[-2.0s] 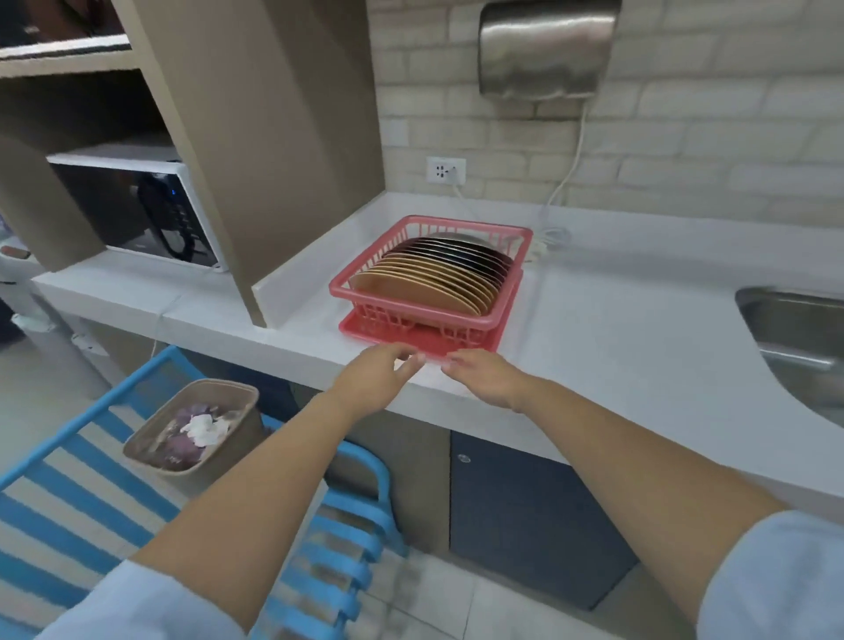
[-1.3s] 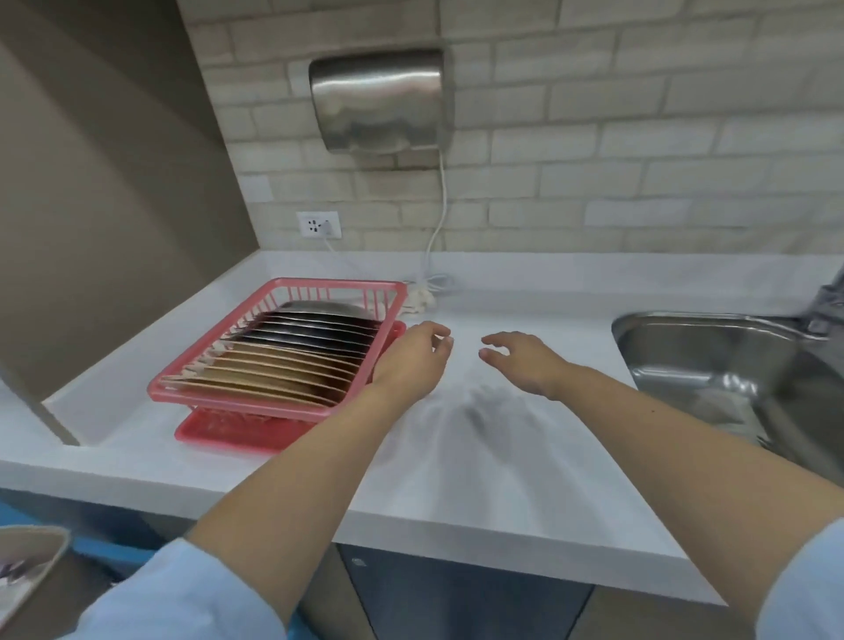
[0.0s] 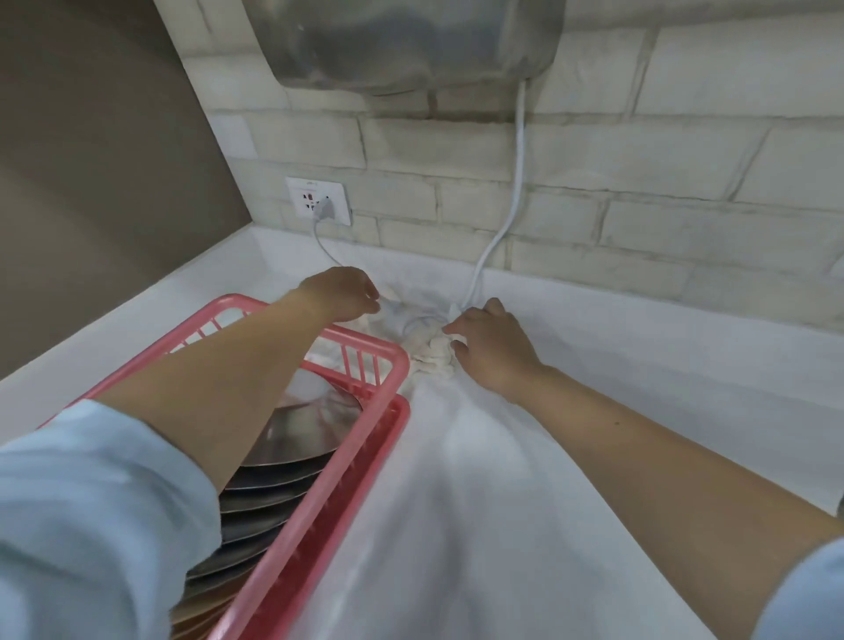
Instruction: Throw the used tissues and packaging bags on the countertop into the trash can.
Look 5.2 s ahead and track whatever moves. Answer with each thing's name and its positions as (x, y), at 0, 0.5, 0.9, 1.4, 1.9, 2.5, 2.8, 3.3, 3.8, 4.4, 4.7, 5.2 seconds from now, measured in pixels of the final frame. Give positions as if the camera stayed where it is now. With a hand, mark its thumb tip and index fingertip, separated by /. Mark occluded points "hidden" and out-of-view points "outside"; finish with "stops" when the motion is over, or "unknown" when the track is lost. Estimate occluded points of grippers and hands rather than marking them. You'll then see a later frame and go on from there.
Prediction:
large wad of crumpled white tissues: (427, 347) (422, 349) (430, 367) (483, 383) (515, 430) (495, 450) (483, 480) (478, 490) (487, 490) outside outside outside
left hand: (377, 305)/(374, 297) (386, 353)/(393, 334) (410, 351)/(403, 345) (444, 307)/(464, 329) (509, 445)/(505, 422) (474, 412)/(463, 448) (454, 412)/(482, 464) (469, 444)/(489, 461) (473, 453)/(489, 489) (372, 591)/(382, 635) outside outside
right hand: (456, 333)/(442, 319) (460, 370)/(441, 339) (455, 366)/(451, 355) (515, 391)/(503, 384) (535, 436)/(544, 425) (540, 453)/(517, 425) (478, 461)/(475, 430) (469, 477)/(492, 446) (502, 461)/(518, 448) (418, 633)/(417, 583) outside outside

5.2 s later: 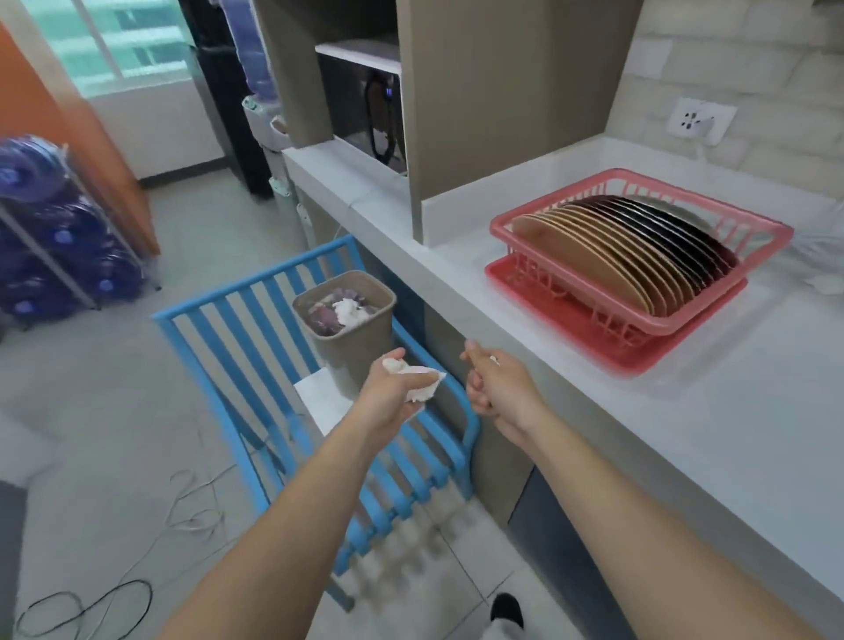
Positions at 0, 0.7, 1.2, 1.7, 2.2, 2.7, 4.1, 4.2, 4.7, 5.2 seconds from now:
large wad of crumpled white tissues: (414, 380) (344, 299) (343, 306) (345, 309) (337, 318) stops
small crumpled white tissue: (826, 282) (826, 282) (826, 282) (826, 282) (826, 282) (826, 282) (826, 282) (826, 282) (804, 271) (829, 292)
left hand: (435, 377)/(410, 353) (322, 307)/(336, 314) (332, 320)/(333, 315) (330, 313)/(332, 304) (357, 307)/(352, 305) (518, 349)/(503, 337) (793, 304)/(779, 302) (783, 303)/(777, 299) (774, 307)/(773, 306) (767, 310)/(771, 307)
right hand: (469, 343)/(464, 361) (380, 276)/(367, 282) (344, 293)/(350, 284) (361, 290)/(355, 290) (394, 298)/(396, 288) (548, 362)/(549, 340) outside/(839, 302) outside/(835, 300) (819, 289)/(801, 263) (828, 294)/(830, 281)

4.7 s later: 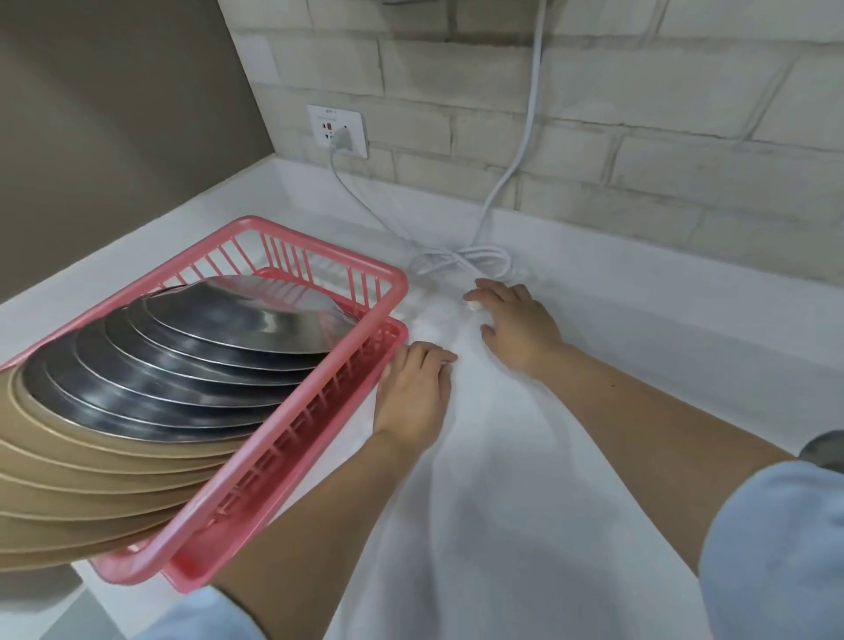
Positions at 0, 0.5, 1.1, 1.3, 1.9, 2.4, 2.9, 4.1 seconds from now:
small crumpled white tissue: (475, 302) (492, 329) (387, 481) (326, 536) outside outside outside hidden
left hand: (440, 367)/(447, 359) (436, 371)/(446, 360) (385, 510)/(388, 481) (294, 564)/(310, 555) outside outside outside outside
right hand: (489, 323)/(470, 294) (486, 337)/(488, 317) (389, 486)/(405, 500) (305, 556)/(322, 564) outside outside outside outside

